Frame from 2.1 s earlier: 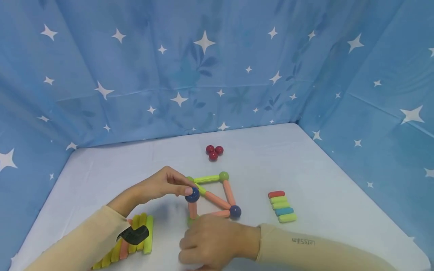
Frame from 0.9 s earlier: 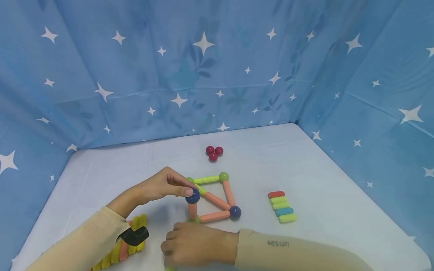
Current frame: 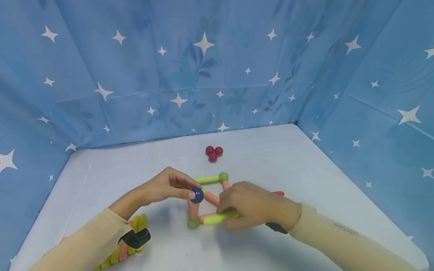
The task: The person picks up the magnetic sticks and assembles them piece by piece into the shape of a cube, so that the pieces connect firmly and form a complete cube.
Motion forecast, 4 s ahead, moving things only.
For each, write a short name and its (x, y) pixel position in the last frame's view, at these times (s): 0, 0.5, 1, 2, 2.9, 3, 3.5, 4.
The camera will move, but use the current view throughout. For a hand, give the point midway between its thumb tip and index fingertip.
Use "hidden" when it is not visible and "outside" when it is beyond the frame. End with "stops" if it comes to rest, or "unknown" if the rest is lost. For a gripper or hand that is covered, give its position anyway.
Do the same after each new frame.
long lime magnetic stick: (220, 218) (217, 190) stops
red magnetic ball: (212, 157) (212, 157) (212, 157) (221, 159) (242, 193) (240, 188) stops
left hand: (200, 193) (197, 193) (209, 198) stops
right hand: (224, 224) (218, 192) (218, 189) (226, 161) (244, 194) (243, 190) (241, 184) (242, 220)

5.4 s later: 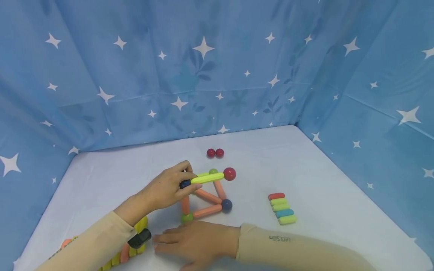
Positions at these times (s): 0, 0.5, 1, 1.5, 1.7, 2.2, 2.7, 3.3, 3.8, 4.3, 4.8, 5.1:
long yellow magnetic stick: (142, 228) (143, 227) (151, 247) (168, 263) (179, 252) (209, 222) (228, 190) stops
short red magnetic stick: (276, 196) (276, 196) (276, 196) (276, 196) (276, 196) (276, 196) (276, 196) (276, 196) (275, 195) (273, 195) (269, 191) (254, 193)
right hand: (167, 263) (154, 266) (163, 268) (170, 270) outside (211, 228) (230, 196) (228, 193) (257, 195) (278, 196) (271, 192) (253, 199)

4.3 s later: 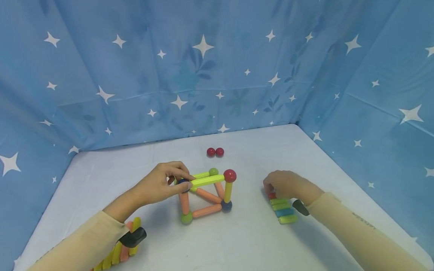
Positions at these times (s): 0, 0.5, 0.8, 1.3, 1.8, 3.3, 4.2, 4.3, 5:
short red magnetic stick: (273, 195) (269, 191) (254, 193) (209, 218) (194, 208) stops
long yellow magnetic stick: (136, 227) (136, 227) (136, 227) (136, 227) (136, 227) (134, 227) (198, 224) (205, 210) (209, 196)
right hand: (278, 195) (271, 192) (253, 199) (212, 220) (201, 209) (143, 265) (198, 230) (205, 214) (211, 199)

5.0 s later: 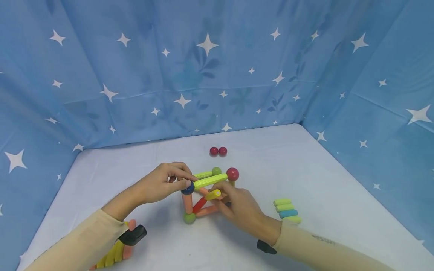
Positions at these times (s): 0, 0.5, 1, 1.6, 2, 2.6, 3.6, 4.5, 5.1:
red magnetic ball: (233, 174) (233, 174) (233, 174) (233, 174) (233, 174) (233, 174) (233, 174) (233, 179) (233, 186)
long yellow magnetic stick: (231, 185) (231, 185) (231, 185) (231, 185) (231, 185) (231, 185) (231, 185) (231, 199) (230, 205)
long yellow magnetic stick: (213, 195) (212, 206) (216, 216) (217, 212) (221, 208) (218, 197) (215, 189) (214, 196) (214, 198)
right hand: (214, 198) (213, 210) (216, 216) (220, 211) (224, 213) (218, 207) (216, 207) (226, 183) (226, 189)

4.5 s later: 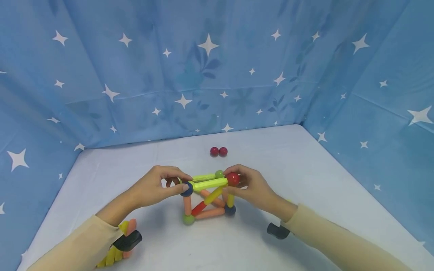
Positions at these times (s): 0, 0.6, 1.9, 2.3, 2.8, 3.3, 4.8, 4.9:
magnetic stick and ball frame: (210, 196) (209, 198) (203, 187) (200, 185) (201, 186) (201, 185) (204, 178) (205, 179)
long lime magnetic stick: (210, 184) (209, 185) (199, 174) (197, 172) (194, 172) (196, 175) (195, 163) (195, 163)
red magnetic ball: (233, 179) (233, 185) (212, 191) (204, 190) (205, 190) (206, 190) (197, 181) (198, 181)
long yellow magnetic stick: (231, 199) (230, 204) (209, 205) (202, 205) (203, 202) (203, 205) (195, 192) (196, 192)
short red magnetic stick: (199, 209) (197, 210) (190, 186) (188, 183) (186, 184) (186, 184) hidden hidden
long yellow magnetic stick: (214, 196) (214, 198) (201, 187) (196, 185) (194, 187) (195, 186) hidden hidden
left hand: (194, 185) (190, 186) (194, 156) (192, 154) (187, 154) (192, 165) (192, 154) (189, 155)
right hand: (226, 183) (226, 189) (211, 193) (203, 189) (191, 194) (195, 201) (194, 190) (195, 189)

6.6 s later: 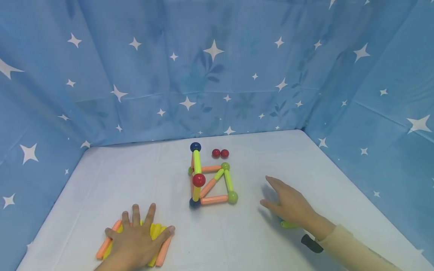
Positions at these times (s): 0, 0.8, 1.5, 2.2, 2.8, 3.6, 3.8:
long salmon magnetic stick: (164, 248) (190, 251) (199, 251) (220, 234) (225, 179) (213, 173) (214, 173)
bunch of long magnetic sticks: (133, 244) (164, 242) (174, 241) stops
left hand: (165, 218) (187, 219) (192, 229) (214, 180) stops
right hand: (267, 190) (250, 207) (210, 245) (229, 235) (236, 186) (234, 161) (236, 155)

